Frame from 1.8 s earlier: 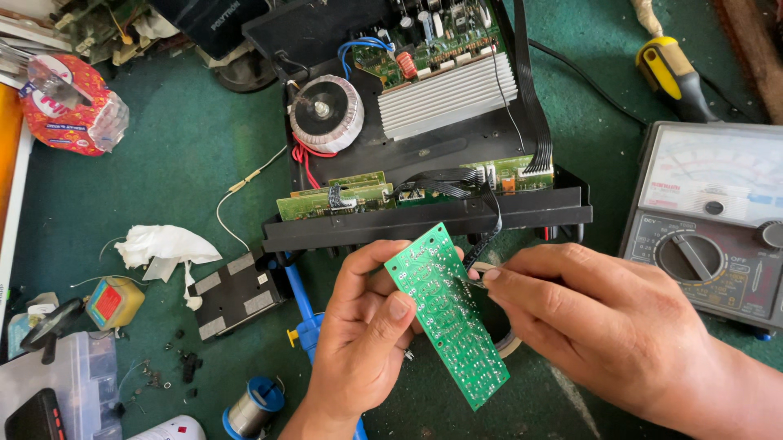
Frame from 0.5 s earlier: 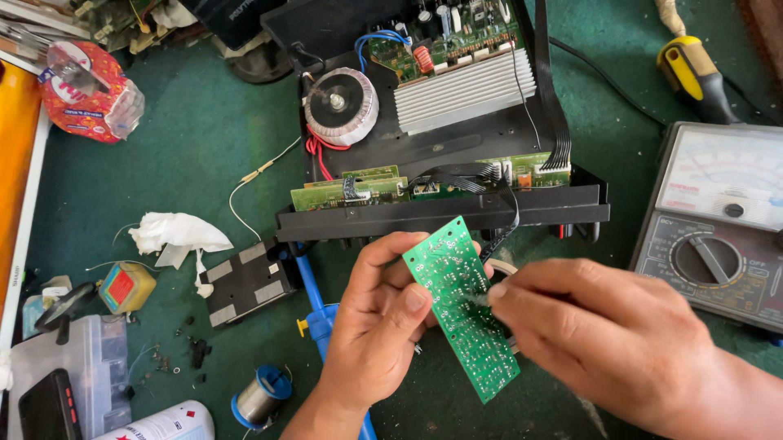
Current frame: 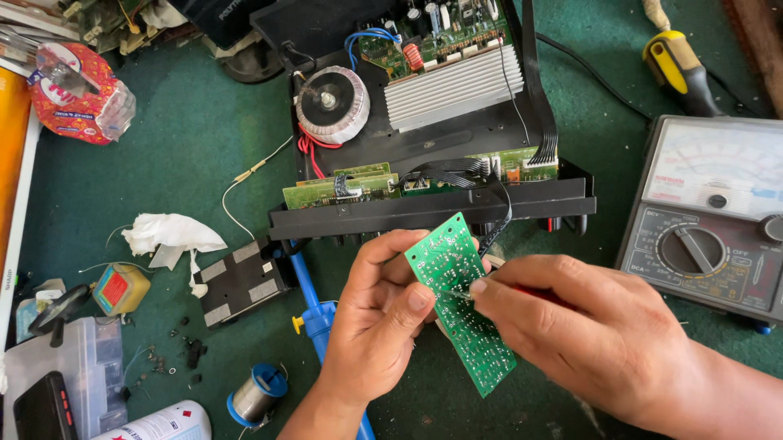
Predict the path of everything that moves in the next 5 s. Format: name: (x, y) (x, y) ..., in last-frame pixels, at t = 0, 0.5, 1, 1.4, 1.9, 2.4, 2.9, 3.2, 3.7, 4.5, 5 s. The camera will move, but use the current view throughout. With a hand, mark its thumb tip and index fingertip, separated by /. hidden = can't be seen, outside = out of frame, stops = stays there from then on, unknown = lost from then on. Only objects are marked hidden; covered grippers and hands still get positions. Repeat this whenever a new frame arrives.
green rectangular circuit board: (461, 304) (443, 297) (439, 293) (450, 297) (450, 298) (430, 294) (428, 294) (431, 294) (435, 294) stops
red utility knife: (532, 293) (528, 286) (463, 296) (528, 297) (539, 294) (550, 291) (546, 296) (524, 302) (478, 307) (471, 298) (473, 294)
left hand: (424, 292)/(426, 241) (397, 274)/(406, 221) (400, 274)/(407, 222) (413, 283)/(414, 231) (413, 280)/(415, 230) (385, 269)/(399, 215) (381, 272)/(397, 217) (388, 273)/(398, 220) (394, 275)/(399, 225) stops
right hand: (500, 310)/(483, 289) (513, 285)/(513, 273) (494, 303)/(486, 296) (494, 317)/(478, 300) (493, 326)/(478, 305) (508, 271)/(517, 271) (508, 274)/(517, 276) (501, 286)/(502, 281) (498, 305)/(490, 298) (496, 308)/(489, 295) (498, 295)/(490, 289)

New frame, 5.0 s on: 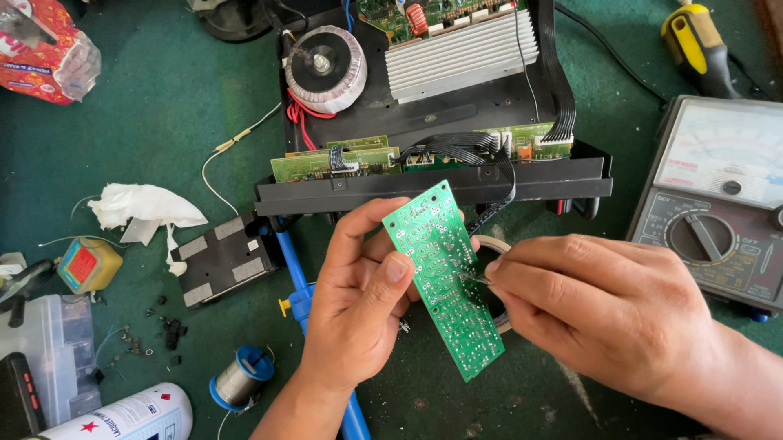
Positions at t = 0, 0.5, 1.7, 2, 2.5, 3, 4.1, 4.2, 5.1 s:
red utility knife: (480, 280) (527, 293) (467, 275) (469, 273) (470, 278) (472, 275) stops
left hand: (401, 260)/(406, 206) (397, 251)/(391, 180) (443, 292)/(400, 184) (445, 293)/(400, 185) stops
right hand: (506, 282)/(498, 275) (490, 288)/(492, 275) (481, 280)/(482, 272) (484, 274)/(485, 271) (484, 279)/(487, 277) (487, 276)/(490, 276) (494, 267)/(494, 272) (489, 276)/(491, 276) (492, 274)/(495, 274)

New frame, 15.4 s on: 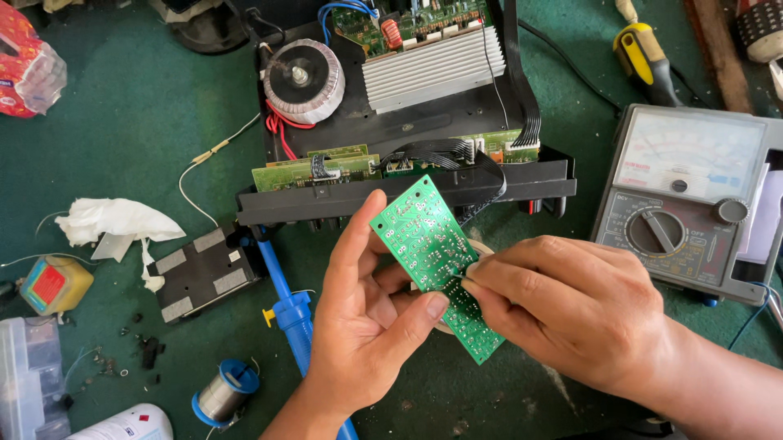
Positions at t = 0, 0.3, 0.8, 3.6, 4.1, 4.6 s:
green rectangular circuit board: (437, 269) (440, 267) (427, 257) hidden (450, 258) (450, 258)
red utility knife: hidden (537, 271) (574, 313) (597, 308) stops
blue spool of solder wire: (225, 394) (225, 394) (225, 394) (225, 394) (202, 388) outside
left hand: (434, 299)/(381, 202) (427, 288)/(375, 192) (397, 265)/(365, 186) outside (215, 409)/(179, 388) outside
right hand: (475, 279)/(480, 277) (491, 256)/(496, 258) (514, 269)/(520, 254) unknown

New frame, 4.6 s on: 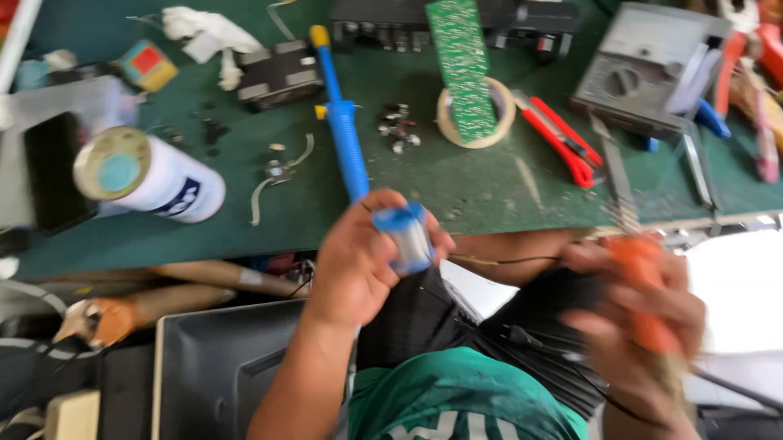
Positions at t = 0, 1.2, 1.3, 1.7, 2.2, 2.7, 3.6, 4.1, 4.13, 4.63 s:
blue spool of solder wire: (405, 238) (390, 61) (398, 75) (403, 83) (406, 86) stops
orange-handled soldering iron: (639, 269) (602, 68) (619, 75) (572, 89) (568, 108) (566, 111) (560, 104) stops
left hand: (389, 246)/(397, 206) (415, 38)/(416, 33) (421, 46)/(422, 36) (424, 53)/(423, 42) (426, 56)/(421, 49) stops
right hand: (581, 322)/(625, 297) (628, 71)/(637, 61) (630, 78)/(637, 71) (588, 98)/(587, 91) (584, 115)/(581, 103) (583, 121)/(580, 109) (575, 114)/(577, 100) stops

